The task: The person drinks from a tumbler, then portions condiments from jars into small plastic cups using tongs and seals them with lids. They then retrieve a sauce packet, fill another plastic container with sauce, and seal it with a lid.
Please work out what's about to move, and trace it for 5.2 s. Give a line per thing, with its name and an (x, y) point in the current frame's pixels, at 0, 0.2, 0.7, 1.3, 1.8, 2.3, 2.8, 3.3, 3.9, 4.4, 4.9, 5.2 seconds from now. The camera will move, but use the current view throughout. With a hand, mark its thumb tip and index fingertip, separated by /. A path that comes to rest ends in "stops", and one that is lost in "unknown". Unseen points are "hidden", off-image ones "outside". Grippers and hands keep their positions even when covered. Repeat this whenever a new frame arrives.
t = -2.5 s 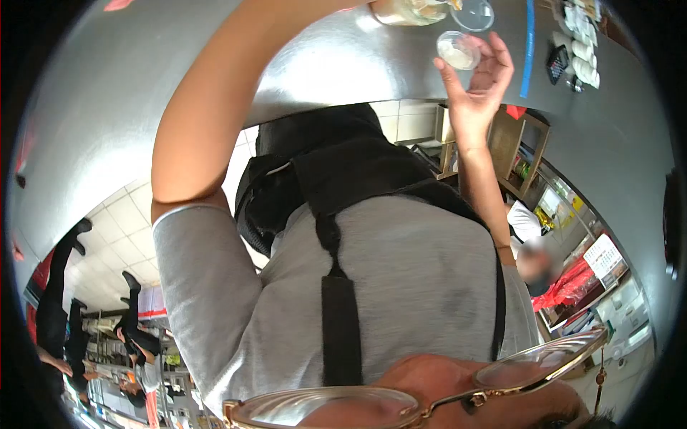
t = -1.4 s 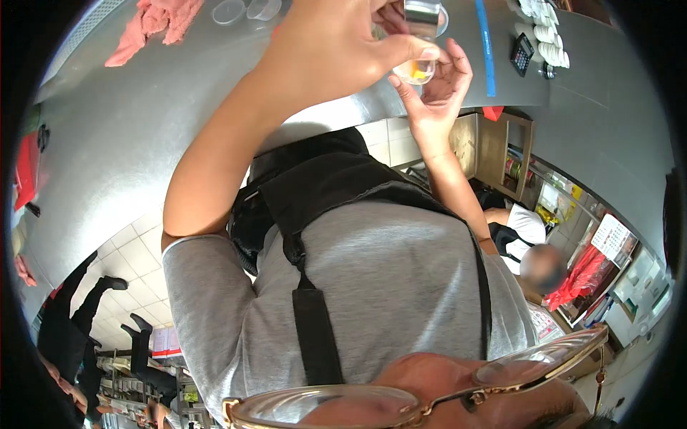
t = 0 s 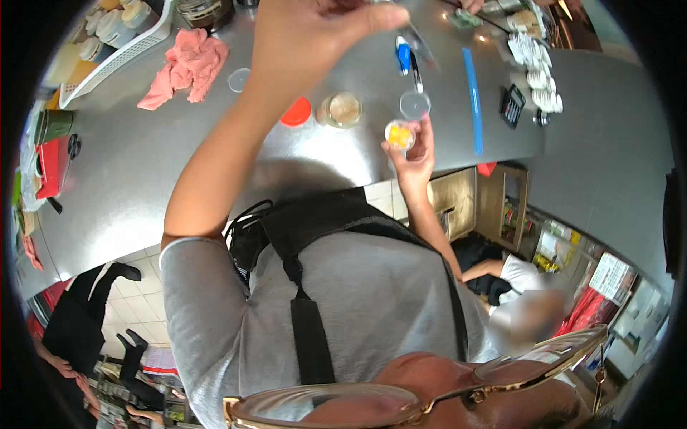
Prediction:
clear plastic condiment cup with hinged lid (yellow condiment): (400, 136) (389, 142) (387, 147) (383, 153) (276, 192) (274, 181) (282, 177) (290, 181) (287, 175) (295, 171) (319, 189) (342, 185)
left hand: (400, 12)/outside outside unknown
right hand: (382, 147)/(425, 113) (375, 149)/(404, 124) unknown

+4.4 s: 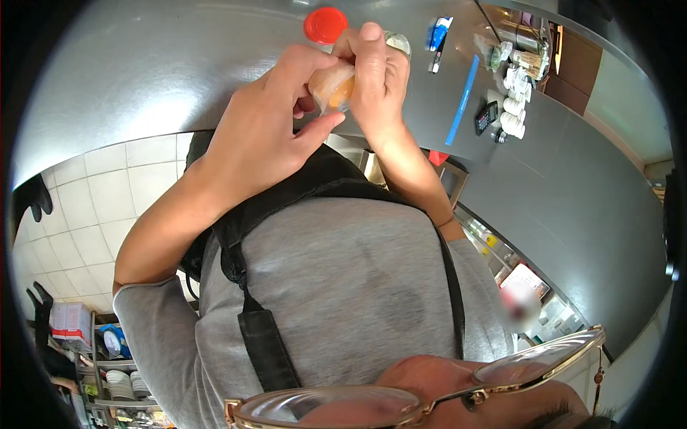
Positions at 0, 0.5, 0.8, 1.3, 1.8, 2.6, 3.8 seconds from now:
clear plastic condiment cup with hinged lid (yellow condiment): (333, 88) (340, 121) (358, 127) (408, 125) (400, 121) (399, 14) (399, 14)
glass jar of pale condiment: (396, 45) (396, 45) (396, 45) (396, 45) (396, 45) (391, 59) outside
red jar lid: (325, 25) (325, 25) (325, 25) (325, 25) (325, 25) (380, 48) outside
left hand: (330, 116)/(330, 66) (342, 138)/(339, 116) (364, 142)/(359, 126) (415, 139)/(415, 116) (412, 135)/(398, 120) (384, 61)/(419, 45) outside
right hand: (370, 26)/(335, 65) (370, 86)/(357, 108) (382, 105)/(371, 121) (452, 106)/(421, 119) (437, 105)/(416, 118) (367, 72)/(418, 44) (444, 12)/(463, 19)

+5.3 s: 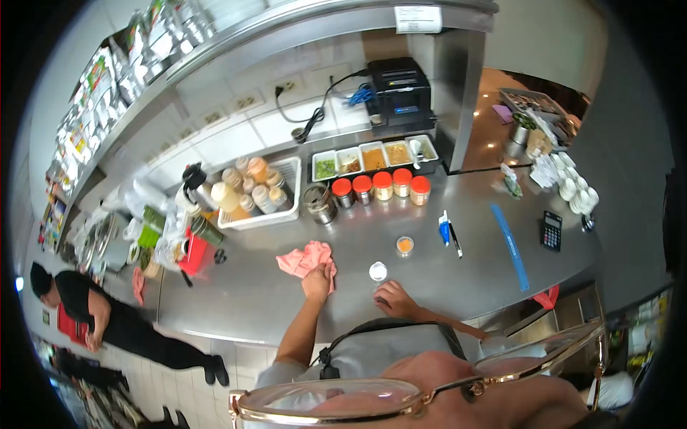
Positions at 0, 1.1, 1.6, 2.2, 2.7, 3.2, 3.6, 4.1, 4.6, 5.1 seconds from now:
clear plastic sauce cup with hinged lid (red sauce): (381, 290) (314, 320) (308, 315) (310, 311) (322, 309) (318, 307) (292, 295) (279, 292) stops
silver sauce pouch with green label: hidden hidden hidden (95, 105) (92, 104) (84, 115) (61, 174) (187, 265) (231, 292) (236, 292)
pink cloth: (308, 261) (325, 266) stops
left hand: (329, 264)/(325, 269) (227, 272)/(220, 259) (205, 226)/(179, 196) (86, 155)/(67, 147) (112, 104)/(108, 103) (101, 113)/(98, 105) (74, 165)/(77, 156) (198, 297)/(203, 278) (224, 314)/(230, 295) (224, 309)/(230, 294)
right hand: (379, 305)/(375, 298) (303, 327)/(304, 324) (295, 317)/(295, 307) (298, 319)/(299, 309) (306, 316)/(312, 309) (299, 315)/(305, 307) (274, 304)/(278, 292) (257, 307)/(264, 295) (239, 292)/(239, 284) unknown

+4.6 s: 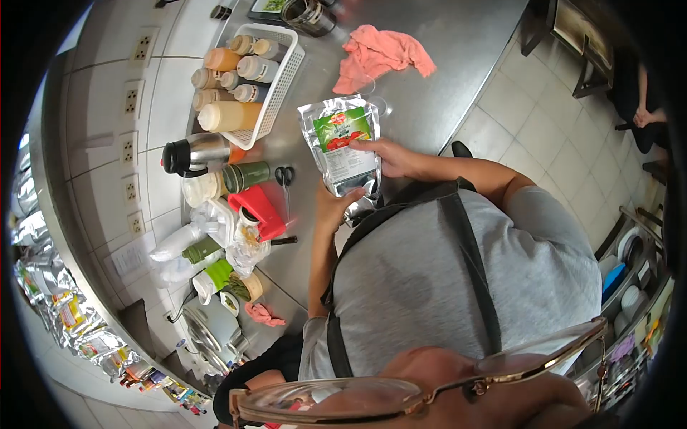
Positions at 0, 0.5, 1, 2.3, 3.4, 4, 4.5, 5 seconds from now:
silver sauce pouch with green label: (345, 150) (348, 145) (352, 141) (351, 142) (341, 149) (333, 177) (349, 149) (352, 136)
left hand: (365, 191)/(344, 169) (357, 187)/(342, 168) (354, 183)/(340, 166) (351, 185)/(345, 170) (362, 190)/(354, 172) (363, 183)/(349, 164) (361, 186)/(352, 174) (357, 178)/(347, 168)

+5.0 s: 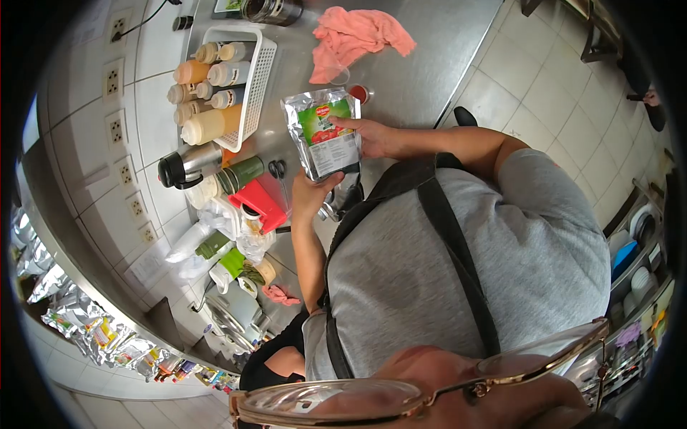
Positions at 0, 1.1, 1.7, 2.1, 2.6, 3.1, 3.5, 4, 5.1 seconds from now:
clear plastic sauce cup with hinged lid (red sauce): (357, 94) (357, 94) (357, 94) (357, 94) (357, 94) (357, 94) (357, 94) (357, 94) (338, 143)
silver sauce pouch with green label: (326, 137) (328, 136) (321, 140) (319, 140) (305, 160) (321, 185) (323, 183) (330, 179) (324, 176)
left hand: (340, 175)/(330, 165) (341, 172)/(337, 165) (346, 173)/(338, 165) (347, 173)/(339, 165) (342, 169)/(327, 159) (330, 189)/(309, 168) (295, 223)/(259, 202) (312, 199)/(306, 190) (313, 174)/(305, 172)
right hand: (330, 117)/(317, 130) (329, 118)/(318, 129) (333, 100)/(317, 113) (333, 98)/(319, 106) (310, 159)/(299, 136) (350, 191)/(319, 168) (366, 189)/(331, 165) (371, 174)/(335, 152) (347, 150)/(301, 135)

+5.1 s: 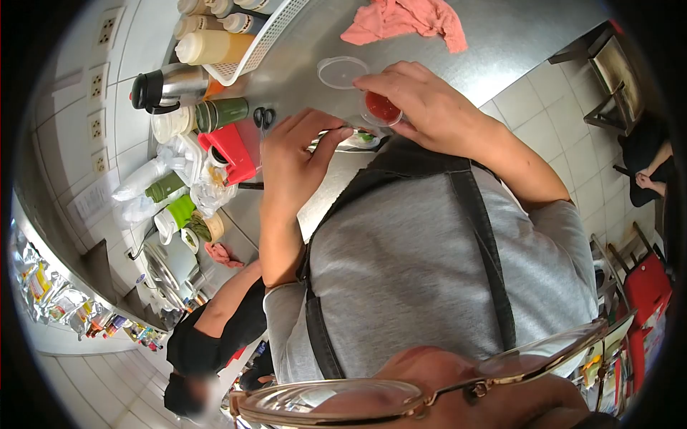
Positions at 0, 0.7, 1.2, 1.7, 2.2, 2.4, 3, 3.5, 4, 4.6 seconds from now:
clear plastic sauce cup with hinged lid (red sauce): (382, 107) (380, 117) (389, 119) (388, 128) (383, 131) (381, 130) (393, 107) (408, 73) (407, 72) (407, 78)
silver sauce pouch with green label: (356, 137) (361, 138) (354, 147) (362, 151) (367, 155) (370, 154) (370, 152) (358, 153) (336, 170) hidden
left hand: (343, 131)/(335, 126) (357, 127)/(347, 124) (371, 142)/(348, 134) (376, 144)/(348, 142) (381, 148)/(354, 144) (381, 146)/(356, 143) (377, 146)/(348, 144) (362, 156)/(347, 144) (304, 169)/(298, 165) unknown
right hand: (393, 119)/(360, 82) (393, 120)/(360, 89) (392, 131)/(368, 90) (393, 134)/(370, 102) (393, 137)/(366, 107) (393, 135)/(365, 105) (395, 124)/(392, 70) (408, 88)/(414, 54) (408, 82)/(414, 44) (406, 91)/(406, 60)

